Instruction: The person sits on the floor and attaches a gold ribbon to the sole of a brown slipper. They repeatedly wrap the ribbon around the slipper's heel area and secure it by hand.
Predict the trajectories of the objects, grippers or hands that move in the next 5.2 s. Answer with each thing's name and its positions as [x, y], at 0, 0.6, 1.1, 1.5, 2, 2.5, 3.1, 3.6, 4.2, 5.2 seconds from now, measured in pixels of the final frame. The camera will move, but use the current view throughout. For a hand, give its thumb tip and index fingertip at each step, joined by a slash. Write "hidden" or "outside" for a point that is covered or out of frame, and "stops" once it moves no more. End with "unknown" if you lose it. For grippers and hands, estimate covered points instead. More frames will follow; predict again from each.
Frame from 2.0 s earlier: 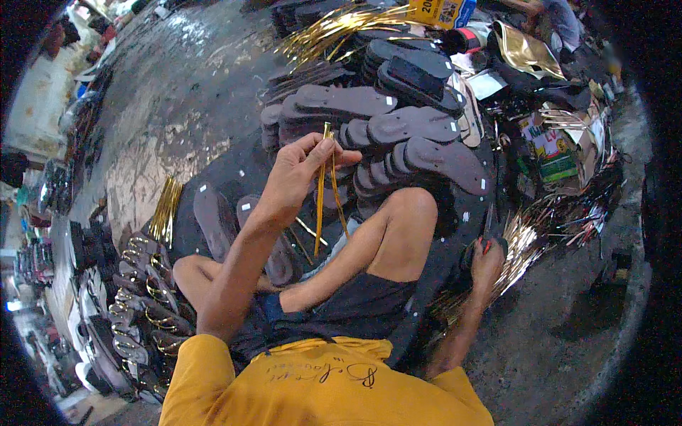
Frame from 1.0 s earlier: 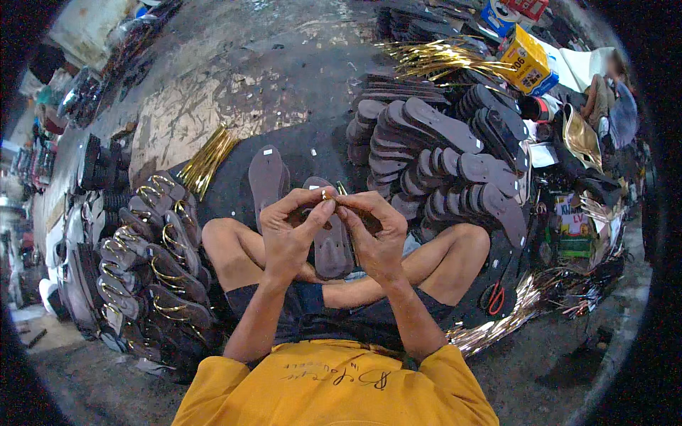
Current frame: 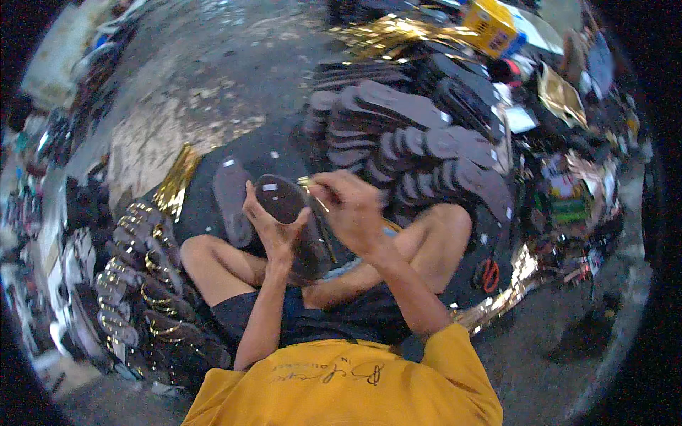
brown slipper sole: [282, 202] [277, 206] [302, 200] [295, 198] [296, 188] [302, 198] [290, 204] [256, 222] [255, 173] [289, 180]
pair of gold ribbon straps: [318, 194] [320, 221] [322, 227] [323, 219] [339, 212] [330, 211] [318, 209] [321, 206] [305, 162] [278, 179]
left hand: [294, 201]/[254, 185] [276, 223]/[264, 200] [294, 227]/[282, 193] [289, 220]/[276, 183] [290, 216]/[282, 180] [292, 228]/[286, 192] [276, 245]/[251, 195] [238, 254]/[231, 213] [264, 217]/[262, 202] [282, 217]/[294, 199]
right hand: [313, 189]/[316, 179] [292, 213]/[294, 200] [311, 216]/[311, 201] [307, 205]/[308, 194] [313, 208]/[311, 191] [315, 216]/[308, 201] [314, 213]/[310, 188] [355, 192]/[350, 184] [302, 201]/[305, 196] [315, 221]/[304, 216]

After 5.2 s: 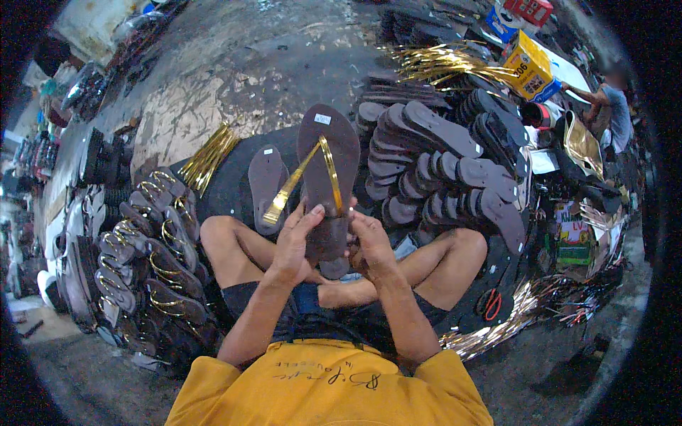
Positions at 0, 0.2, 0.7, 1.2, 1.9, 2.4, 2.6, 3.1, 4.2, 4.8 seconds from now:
brown slipper sole: [327, 179] [319, 185] [300, 188] [311, 206] [384, 243] [165, 276] [174, 277] stops
pair of gold ribbon straps: [317, 176] [324, 188] [325, 201] [337, 202] [385, 243] [151, 269] [161, 270] stops
pair of gold ribbon straps: [337, 221] [337, 221] [337, 221] [337, 221] [337, 221] [331, 210] [334, 207] [318, 200] [419, 218] [352, 209]
left hand: [320, 210]/[332, 196] [308, 215]/[309, 197] [308, 196]/[293, 181] [302, 217]/[301, 187] [370, 275]/[361, 262] [165, 279]/[150, 288] [158, 291]/[134, 303] [321, 203]/[317, 188] [302, 223]/[275, 208] [307, 210]/[306, 200]
right hand: [346, 221]/[335, 215] [341, 217]/[341, 188] [345, 197]/[346, 182] [333, 205]/[328, 186] [364, 218]/[379, 142] [346, 207]/[346, 187] [350, 208]/[355, 197] [334, 206]/[335, 196] [339, 210]/[346, 204] [340, 205]/[344, 201]

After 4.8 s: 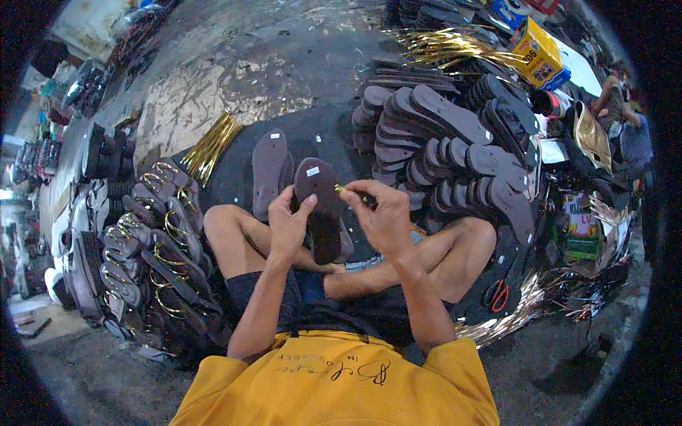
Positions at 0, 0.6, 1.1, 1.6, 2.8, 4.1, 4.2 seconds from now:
brown slipper sole: [320, 208] [327, 186] [341, 188] [341, 183] [304, 177] [317, 171] [316, 172]
pair of gold ribbon straps: [357, 198] [343, 205] hidden hidden [348, 176] [358, 163] [358, 162]
left hand: [312, 198]/[311, 187] [318, 210]/[315, 177] [335, 212]/[324, 177] [328, 209]/[329, 176] [292, 224]/[285, 180] [325, 214]/[314, 193] [326, 214]/[313, 193]
right hand: [346, 193]/[350, 188] [336, 202]/[338, 191] [349, 199]/[351, 187] [356, 199]/[352, 195] [371, 184]/[367, 165] [335, 194]/[340, 202] [335, 193]/[341, 201]

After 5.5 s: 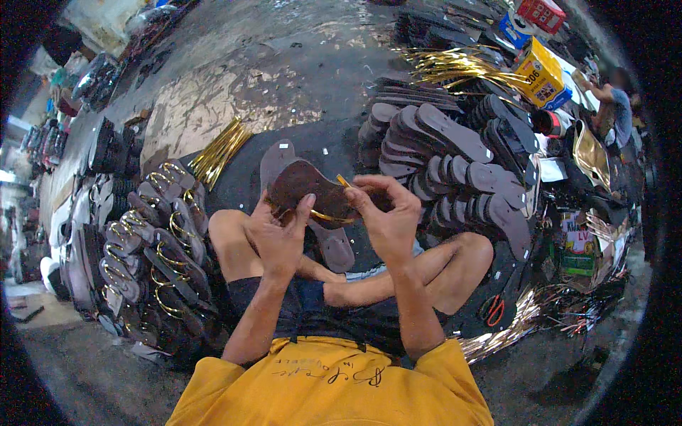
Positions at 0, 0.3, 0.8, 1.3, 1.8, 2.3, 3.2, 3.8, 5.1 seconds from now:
brown slipper sole: [307, 192] [309, 199] [299, 189] [372, 237] [153, 290] [166, 297] stops
pair of gold ribbon straps: [339, 200] [333, 206] [324, 188] [379, 224] [145, 288] [159, 297] stops
pair of gold ribbon straps: hidden hidden hidden hidden hidden hidden hidden [321, 208] [293, 165]
bundle of gold ribbons: [220, 151] [220, 151] [220, 151] [220, 151] [220, 151] [220, 151] [298, 163] [353, 189] [353, 189]
left hand: [307, 200]/[291, 186] [319, 211]/[304, 195] [311, 214]/[286, 191] [367, 261]/[359, 243] [165, 297]/[146, 300] [191, 186]/[160, 170] [306, 166]/[305, 170] [325, 160]/[317, 153] [320, 157]/[321, 152]
right hand: [348, 193]/[352, 183] [342, 203]/[344, 189] [366, 195]/[375, 175] [367, 211]/[386, 147] [372, 199]/[376, 163] [366, 213]/[371, 193] [399, 223]/[404, 208] [367, 179]/[373, 175] [393, 177]/[391, 173]

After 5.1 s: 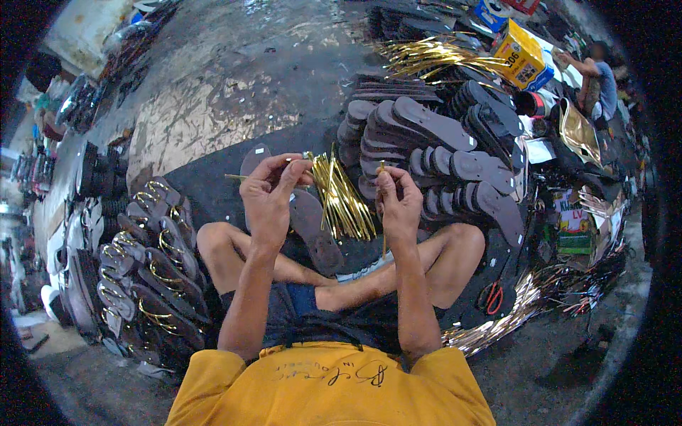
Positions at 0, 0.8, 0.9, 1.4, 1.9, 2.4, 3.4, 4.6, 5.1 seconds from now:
brown slipper sole: [313, 230] [313, 230] [313, 230] [313, 230] [313, 230] [316, 225] [308, 207] [323, 203] [309, 189]
pair of gold ribbon straps: [272, 173] [228, 182] [236, 183] [302, 194] [371, 229] [398, 214] [330, 223] [352, 212] [350, 185]
left hand: [298, 162]/[299, 156] [158, 196]/[152, 193] [170, 199]/[164, 194] [299, 205]/[294, 188] [308, 209]/[312, 201] [314, 209]/[290, 183] [307, 225]/[305, 193] [304, 240]/[294, 186] [290, 234]/[293, 188]
right hand: [376, 175]/[374, 170] [297, 172]/[301, 172] [311, 165]/[313, 164] [314, 202]/[313, 192] [323, 223]/[322, 210] [348, 200]/[351, 189] [321, 216]/[325, 206] [347, 206]/[344, 196] [372, 196]/[367, 182]

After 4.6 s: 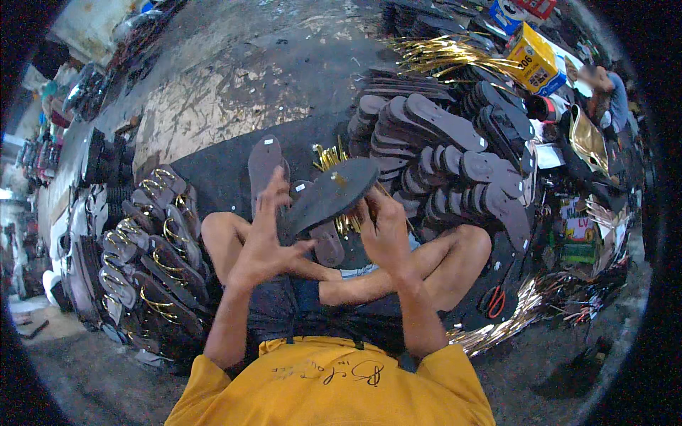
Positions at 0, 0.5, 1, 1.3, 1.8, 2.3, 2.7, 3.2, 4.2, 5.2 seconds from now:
brown slipper sole: [328, 198] [314, 183] [303, 211] [303, 163] [308, 159] [310, 158] [330, 182] [299, 197] [289, 179] [242, 243]
pair of gold ribbon straps: [357, 208] [356, 181] [354, 225] [358, 155] [352, 165] [350, 160] [314, 174] [324, 211] [314, 175] [232, 238]
left hand: [308, 234]/[299, 180] [294, 228]/[298, 183] [278, 236]/[284, 201] [312, 200]/[308, 187] [315, 200]/[309, 186] [313, 196]/[310, 181] [323, 207]/[331, 193] [289, 208]/[274, 185] [298, 203]/[274, 183] [245, 268]/[230, 259]
right hand: [352, 202]/[349, 191] [378, 193]/[373, 178] [379, 203]/[377, 197] [349, 194]/[348, 188] [335, 197]/[338, 186] [340, 185]/[338, 187] [345, 214]/[338, 212] [347, 200]/[338, 183] [354, 185]/[354, 169] [364, 166]/[370, 149]

